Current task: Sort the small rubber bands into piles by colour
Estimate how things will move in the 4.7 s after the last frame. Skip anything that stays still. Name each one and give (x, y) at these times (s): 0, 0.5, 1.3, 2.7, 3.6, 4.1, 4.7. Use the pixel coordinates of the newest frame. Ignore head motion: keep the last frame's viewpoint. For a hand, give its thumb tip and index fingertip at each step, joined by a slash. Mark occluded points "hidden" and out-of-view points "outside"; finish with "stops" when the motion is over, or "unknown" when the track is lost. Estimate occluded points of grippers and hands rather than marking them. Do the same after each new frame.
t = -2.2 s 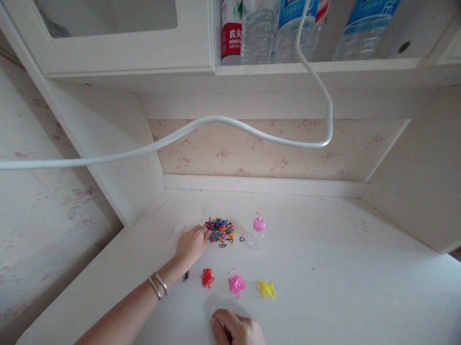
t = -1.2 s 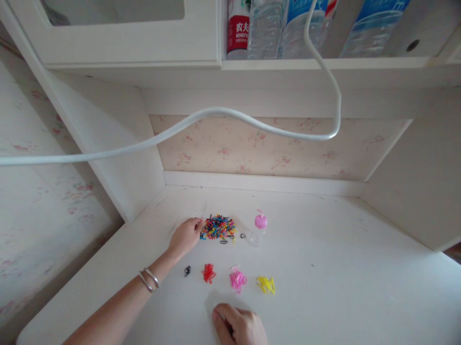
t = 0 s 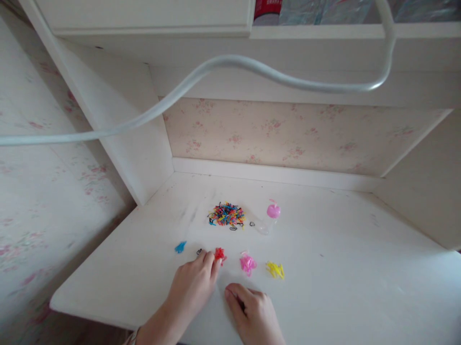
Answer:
left hand: (216, 260)/(214, 264) (205, 271)/(203, 280) (202, 274)/(205, 275) (199, 273)/(205, 270) (197, 272)/(201, 268) stops
right hand: (228, 290)/(227, 302) (227, 291)/(226, 303) (226, 292)/(224, 303) (226, 284)/(226, 296) (237, 222)/(237, 225) stops

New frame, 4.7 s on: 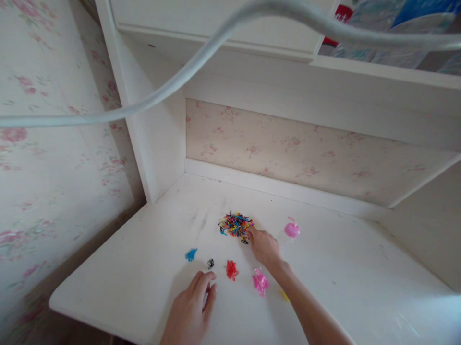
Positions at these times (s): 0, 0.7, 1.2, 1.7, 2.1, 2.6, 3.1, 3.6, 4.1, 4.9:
red rubber band: hidden hidden hidden hidden (251, 237) (234, 267) hidden hidden hidden hidden
red rubber band: hidden hidden hidden hidden hidden hidden hidden (231, 230) (236, 255) hidden
left hand: (213, 287)/(216, 282) (213, 288)/(216, 283) (213, 288)/(217, 283) (213, 288)/(218, 284) (213, 288)/(217, 284) (215, 285)/(218, 286) (231, 241)/(229, 241) (233, 233)/(229, 235) (232, 256)/(231, 263) (218, 283)/(216, 294)
right hand: (249, 233)/(250, 236) (258, 236)/(255, 238) (251, 238)/(251, 241) (249, 234)/(250, 237) (252, 236)/(253, 239) (242, 273)/(239, 280) (255, 312)/(243, 315) (253, 315)/(244, 319) (249, 315)/(240, 319) (249, 285)/(244, 293)

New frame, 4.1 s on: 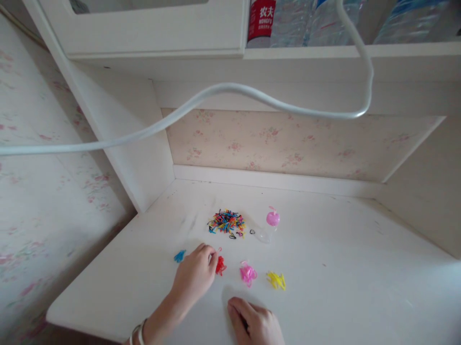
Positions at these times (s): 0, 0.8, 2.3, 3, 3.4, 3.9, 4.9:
left hand: (215, 252)/(215, 258) (198, 278)/(200, 289) (196, 281)/(199, 295) stops
right hand: (232, 306)/(227, 311) (228, 277)/(226, 286) (233, 217)/(234, 220) (234, 214)/(231, 217) (233, 215)/(231, 217) (232, 213)/(233, 219) (233, 225)/(231, 226)

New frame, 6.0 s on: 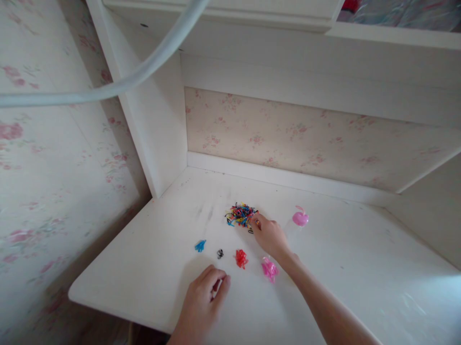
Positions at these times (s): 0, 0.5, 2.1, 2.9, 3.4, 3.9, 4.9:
red rubber band: (250, 220) (245, 250) hidden hidden hidden hidden hidden
red rubber band: hidden hidden hidden (237, 218) (245, 251) (240, 260) hidden
left hand: (229, 278)/(228, 289) (229, 278)/(229, 290) (239, 219)/(235, 217) (238, 216)/(233, 219) (243, 245)/(238, 248) (238, 264)/(234, 268) (224, 280)/(224, 293)
right hand: (254, 221)/(252, 223) (252, 251)/(246, 257) unknown

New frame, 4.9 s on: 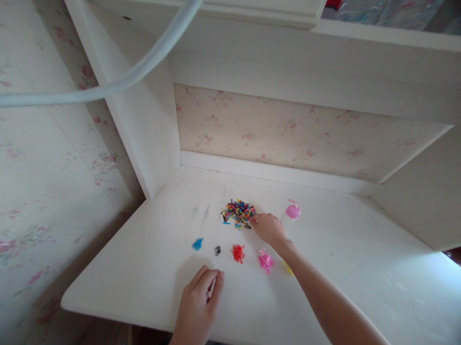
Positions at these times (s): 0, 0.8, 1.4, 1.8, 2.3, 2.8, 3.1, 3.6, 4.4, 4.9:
red rubber band: hidden hidden hidden hidden hidden (251, 211) (249, 209) (235, 250) hidden hidden
left hand: (222, 275)/(223, 288) (223, 277)/(223, 288) (223, 278)/(224, 289) (224, 278)/(223, 292) (224, 280)/(225, 290) (224, 280)/(225, 291) (223, 279)/(225, 290) (225, 279)/(225, 291) (227, 253)/(227, 257) (228, 220)/(225, 223)
right hand: (255, 221)/(255, 222) (254, 218)/(252, 218) (254, 219)/(255, 220) (253, 219)/(253, 219) (251, 219)/(252, 221) (252, 212)/(251, 215) (250, 209)/(247, 211) (244, 250)/(242, 257) (276, 293)/(271, 302) (277, 295)/(269, 300)

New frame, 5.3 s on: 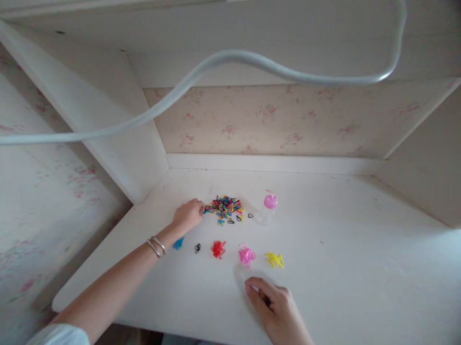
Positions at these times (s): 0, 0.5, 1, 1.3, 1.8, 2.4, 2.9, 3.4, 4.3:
red rubber band: hidden hidden hidden (204, 204) (213, 226) (215, 246) hidden hidden hidden
left hand: (203, 208)/(205, 210) (207, 208)/(207, 211) (203, 205)/(204, 208) (203, 203)/(202, 207) (208, 225)/(207, 228) (212, 249)/(213, 251) (208, 253)/(210, 256) (199, 270)/(204, 275) (189, 276)/(194, 286)
right hand: (249, 287)/(245, 295) (247, 286)/(244, 293) (247, 286)/(244, 293) (248, 285)/(244, 291) (247, 286)/(244, 291) (247, 286)/(243, 290) (247, 286)/(243, 289) (244, 287)/(241, 291) (252, 224)/(252, 222)

